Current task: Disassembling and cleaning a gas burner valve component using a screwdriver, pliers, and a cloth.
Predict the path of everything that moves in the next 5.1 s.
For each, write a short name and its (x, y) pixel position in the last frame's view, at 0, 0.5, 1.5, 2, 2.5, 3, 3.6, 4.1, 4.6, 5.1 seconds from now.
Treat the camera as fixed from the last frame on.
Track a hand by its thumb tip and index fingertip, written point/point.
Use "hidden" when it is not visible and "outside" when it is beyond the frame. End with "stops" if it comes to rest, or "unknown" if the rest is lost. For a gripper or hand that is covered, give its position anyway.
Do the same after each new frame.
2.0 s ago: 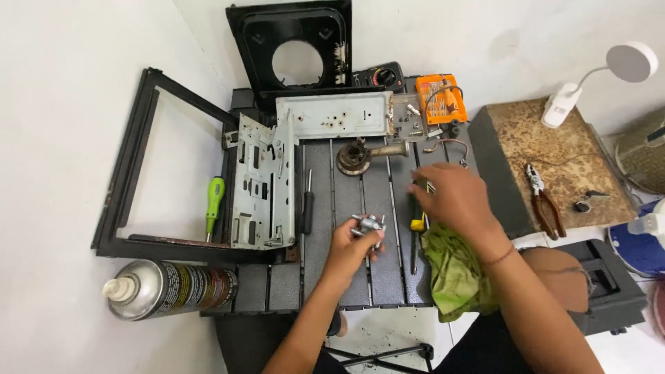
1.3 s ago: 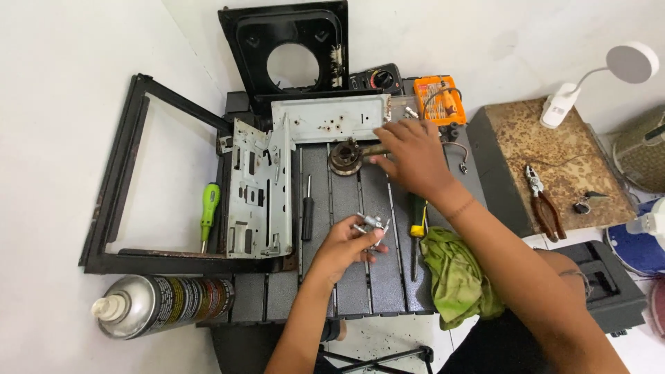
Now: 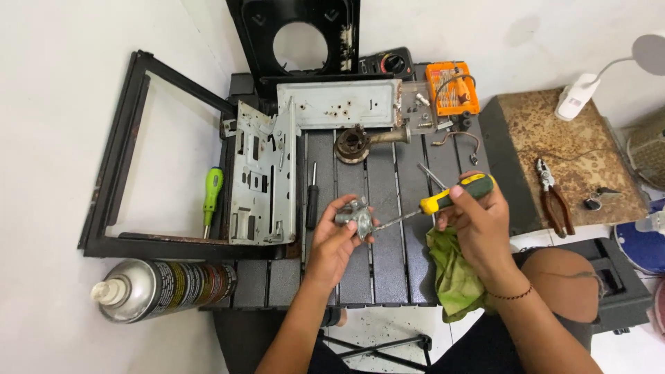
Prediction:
silver metal gas valve: (357, 217) (349, 214) (346, 217) (353, 216) (350, 216) (347, 212) (349, 215) (347, 219) (349, 225) (343, 221)
yellow and black screwdriver: (434, 203) (423, 207) (433, 218) (438, 212) (420, 226) (417, 227) (418, 227) (419, 230) (424, 236) (419, 231)
left hand: (353, 225)/(353, 200) (358, 231)/(347, 193) (338, 226)/(342, 193) (368, 233)/(337, 189) (334, 210)/(352, 194) (320, 207)/(364, 200) (343, 217)/(355, 202) (350, 222)/(354, 205) (361, 235)/(362, 217) (354, 228)/(352, 211)
right hand: (453, 188)/(461, 179) (442, 198)/(449, 188) (447, 231)/(433, 207) (451, 227)/(440, 205) (434, 237)/(418, 216) (433, 239)/(418, 217) (432, 237)/(417, 217) (432, 235)/(415, 222) (432, 242)/(449, 250) (430, 239)/(426, 224)

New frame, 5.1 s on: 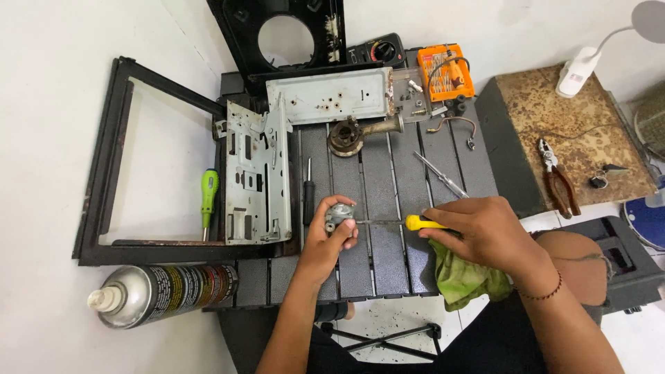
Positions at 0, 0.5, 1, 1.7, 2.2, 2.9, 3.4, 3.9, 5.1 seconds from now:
yellow and black screwdriver: (414, 222) (417, 224) (416, 219) (415, 233) (415, 229) (413, 235) (414, 238) (418, 232) (447, 231)
left hand: (350, 223)/(347, 206) (352, 225)/(350, 206) (353, 231)/(348, 204) (353, 235)/(348, 206) (350, 232)/(345, 204) (352, 232)/(347, 205) (351, 235)/(348, 208) (361, 235)/(353, 208) (343, 224)/(345, 201)
right hand: (425, 230)/(421, 214) (427, 217)/(429, 221) (429, 216)/(431, 214) (427, 228)/(436, 250) (420, 240)/(425, 231) (418, 232)/(422, 251) (411, 247)/(413, 240) (411, 238)/(410, 233) (371, 231)/(366, 227)

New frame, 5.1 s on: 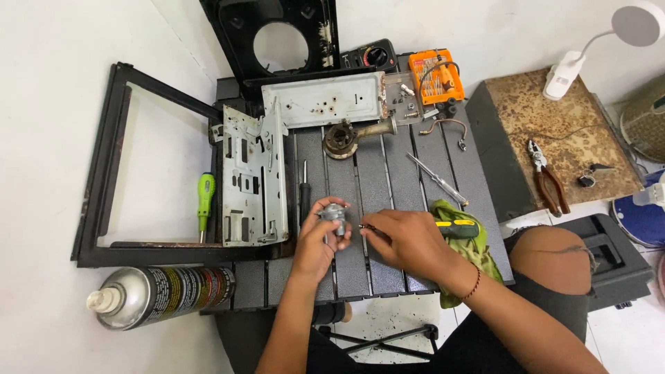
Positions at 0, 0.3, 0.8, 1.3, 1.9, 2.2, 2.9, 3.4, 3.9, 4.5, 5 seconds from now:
small metal screw: (362, 226) (359, 223) (355, 218) (362, 228) (361, 228) (360, 229) (365, 233) (368, 226) (410, 106) hidden hidden
left hand: (338, 224)/(340, 202) (336, 222)/(336, 200) (339, 230)/(336, 204) (359, 228)/(342, 209) (357, 227)/(340, 210) (357, 227)/(341, 208) (363, 234)/(350, 213) (361, 229)/(349, 214) (363, 236)/(354, 218) stops
right hand: (365, 230)/(361, 226) (360, 226)/(360, 223) (356, 223)/(354, 218) (364, 230)/(358, 225) (363, 229)/(357, 223) (362, 231)/(356, 224) (372, 235)/(364, 233) (371, 225)/(368, 217) (411, 104)/(411, 104) (413, 92)/(406, 99) (413, 92)/(409, 102)

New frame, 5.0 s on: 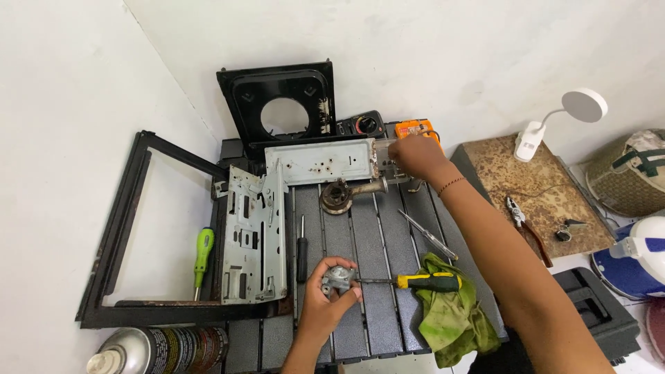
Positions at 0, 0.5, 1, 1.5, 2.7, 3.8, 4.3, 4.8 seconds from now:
silver metal gas valve: (338, 279) (343, 271) (349, 274) (359, 276) (365, 263) (346, 273) (358, 273) (360, 275)
left hand: (360, 290)/(352, 271) (335, 271)/(345, 254) (330, 267)/(364, 267) (338, 267)/(372, 283) (361, 279)/(367, 271) (370, 286)/(342, 259) (364, 286)/(357, 261) (371, 289)/(358, 260)
right hand: (402, 154)/(398, 161) (380, 246)/(379, 243) (364, 274)/(359, 264) (374, 263)/(370, 262) (383, 257)/(375, 246) (365, 281)/(368, 286) (373, 283)/(388, 301) (377, 289)/(385, 298)

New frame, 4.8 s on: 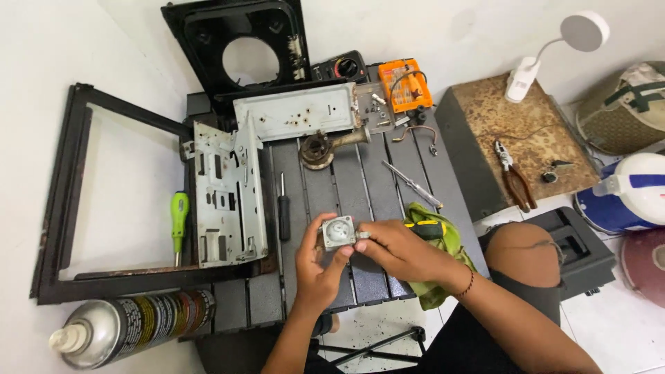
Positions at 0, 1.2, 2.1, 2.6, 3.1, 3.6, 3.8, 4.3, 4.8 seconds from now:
silver metal gas valve: (340, 233) (323, 223) (307, 237) (316, 238) (322, 244) (326, 258) (325, 263) (325, 273) (321, 242)
brown-handled pliers: (510, 172) (509, 170) (533, 155) (354, 285) (349, 289) (353, 301) (354, 303) (360, 308) (362, 304)
left hand: (351, 246)/(338, 217) (310, 228)/(322, 208) (290, 221)/(321, 226) (306, 219)/(333, 231) (312, 225)/(335, 237) (322, 237)/(339, 248) (321, 240)/(341, 256) (332, 244)/(345, 272) (306, 223)/(337, 232)
right hand: (357, 245)/(367, 253) (500, 187)/(518, 187) (558, 221)/(551, 177) (389, 301)/(386, 304) (380, 303)/(382, 312) (386, 299)/(396, 322) (387, 302)/(402, 320) (391, 305)/(406, 322) (395, 299)/(410, 318)

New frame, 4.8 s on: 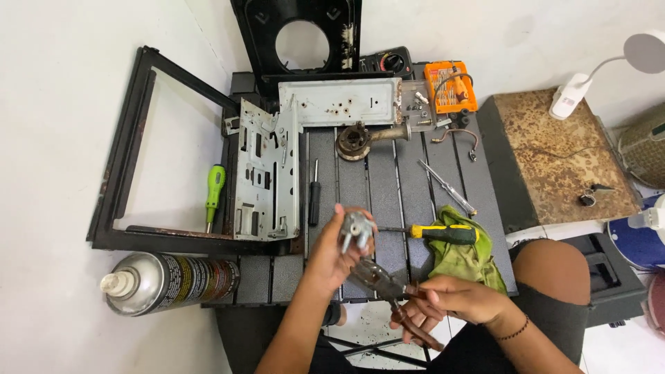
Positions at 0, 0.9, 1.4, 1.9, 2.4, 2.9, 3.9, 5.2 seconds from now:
silver metal gas valve: (355, 229) (355, 221) (359, 210) (366, 211) (372, 213) stops
brown-handled pliers: (395, 294) (550, 179) (545, 180) (553, 184) stops
left hand: (343, 208)/(371, 221) (356, 220)/(359, 206) (366, 222)/(361, 195) (376, 228)/(365, 195) (381, 231)/(368, 197) stops
right hand: (427, 294)/(438, 316) (547, 187)/(554, 211) (536, 195)/(543, 210) (430, 229)/(422, 228) (395, 227)/(392, 220) (390, 230)/(389, 213) stops

